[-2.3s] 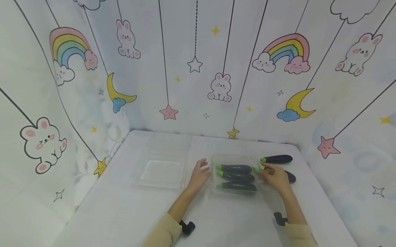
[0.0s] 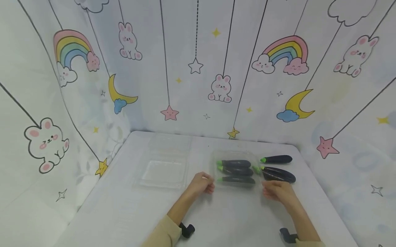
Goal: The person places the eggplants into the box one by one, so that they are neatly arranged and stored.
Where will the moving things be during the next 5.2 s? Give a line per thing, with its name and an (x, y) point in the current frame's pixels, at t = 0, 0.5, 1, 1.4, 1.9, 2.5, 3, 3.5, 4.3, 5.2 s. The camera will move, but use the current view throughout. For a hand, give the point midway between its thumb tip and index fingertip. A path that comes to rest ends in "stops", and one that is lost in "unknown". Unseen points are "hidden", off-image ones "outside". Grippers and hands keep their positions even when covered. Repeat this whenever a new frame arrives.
clear plastic box packed with three eggplants: (236, 171) (236, 163) (237, 159) (237, 156) stops
dark purple eggplant with green stem: (279, 173) (279, 173) (279, 173) (279, 173) (279, 173) (279, 173) (279, 173) (273, 171) (275, 171) (273, 162)
left hand: (214, 180) (214, 171) (214, 166) (214, 163) (206, 165) (173, 158) (140, 159) (140, 164) (141, 164) (145, 164)
right hand: (265, 185) (266, 179) (265, 173) (265, 171) (271, 169) (279, 174) (279, 178) (282, 181) (287, 179) (283, 170)

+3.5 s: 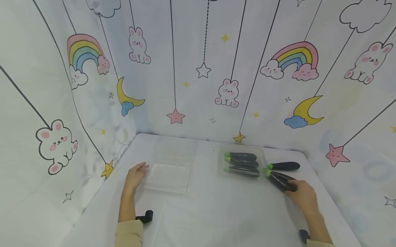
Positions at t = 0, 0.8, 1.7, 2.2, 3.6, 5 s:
clear plastic clamshell box: (169, 175) (169, 175) (172, 176) (174, 177) (185, 178) (187, 177)
dark purple eggplant with green stem: (283, 178) (285, 178) (284, 169) (268, 166) (237, 162) (204, 162)
left hand: (146, 167) (146, 167) (151, 167) (153, 167) (163, 169) (163, 169)
right hand: (290, 188) (295, 187) (292, 177) (276, 173) (246, 167) (213, 165)

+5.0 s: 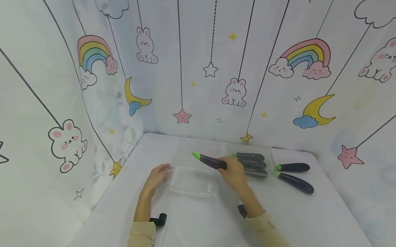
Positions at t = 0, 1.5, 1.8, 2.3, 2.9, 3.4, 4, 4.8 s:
dark purple eggplant with green stem: (211, 162) (197, 167) stops
right hand: (220, 166) (206, 169) (207, 170) (207, 169) (213, 162) (226, 156) (246, 153) (275, 157)

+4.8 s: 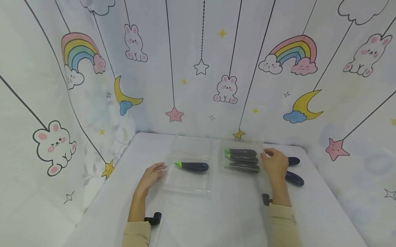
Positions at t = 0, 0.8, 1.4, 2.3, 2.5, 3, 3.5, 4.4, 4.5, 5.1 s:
dark purple eggplant with green stem: (291, 178) (291, 178) (291, 178) (286, 176) (286, 176) (288, 174) (291, 170) (291, 164) (290, 164) (278, 162)
right hand: (266, 152) (288, 165) (295, 173) (296, 179) (296, 179) (300, 178) (303, 176) (302, 170) (302, 169) (288, 167)

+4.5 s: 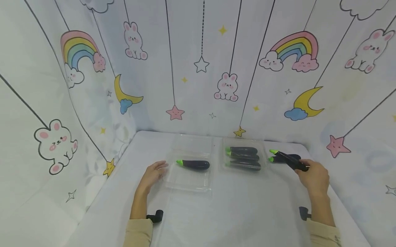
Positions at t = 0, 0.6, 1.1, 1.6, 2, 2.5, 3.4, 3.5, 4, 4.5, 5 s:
dark purple eggplant with green stem: (291, 161) (279, 159) (267, 157) (256, 157) (246, 158) (233, 161) (219, 162) (216, 162) (207, 163) (200, 165) (192, 166)
right hand: (303, 167) (289, 164) (277, 162) (266, 162) (256, 162) (243, 164) (227, 165) (225, 165) (217, 166) (209, 167) (201, 168)

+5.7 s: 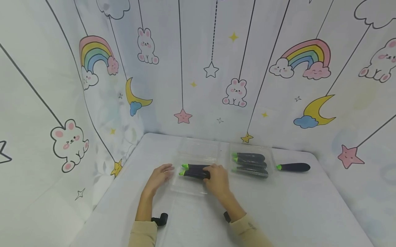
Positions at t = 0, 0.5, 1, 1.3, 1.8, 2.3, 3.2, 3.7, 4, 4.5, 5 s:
right hand: (205, 175) (205, 177) (206, 177) (206, 177) (208, 174) (213, 169) (245, 157) (263, 157) (269, 156) (284, 154) (295, 165)

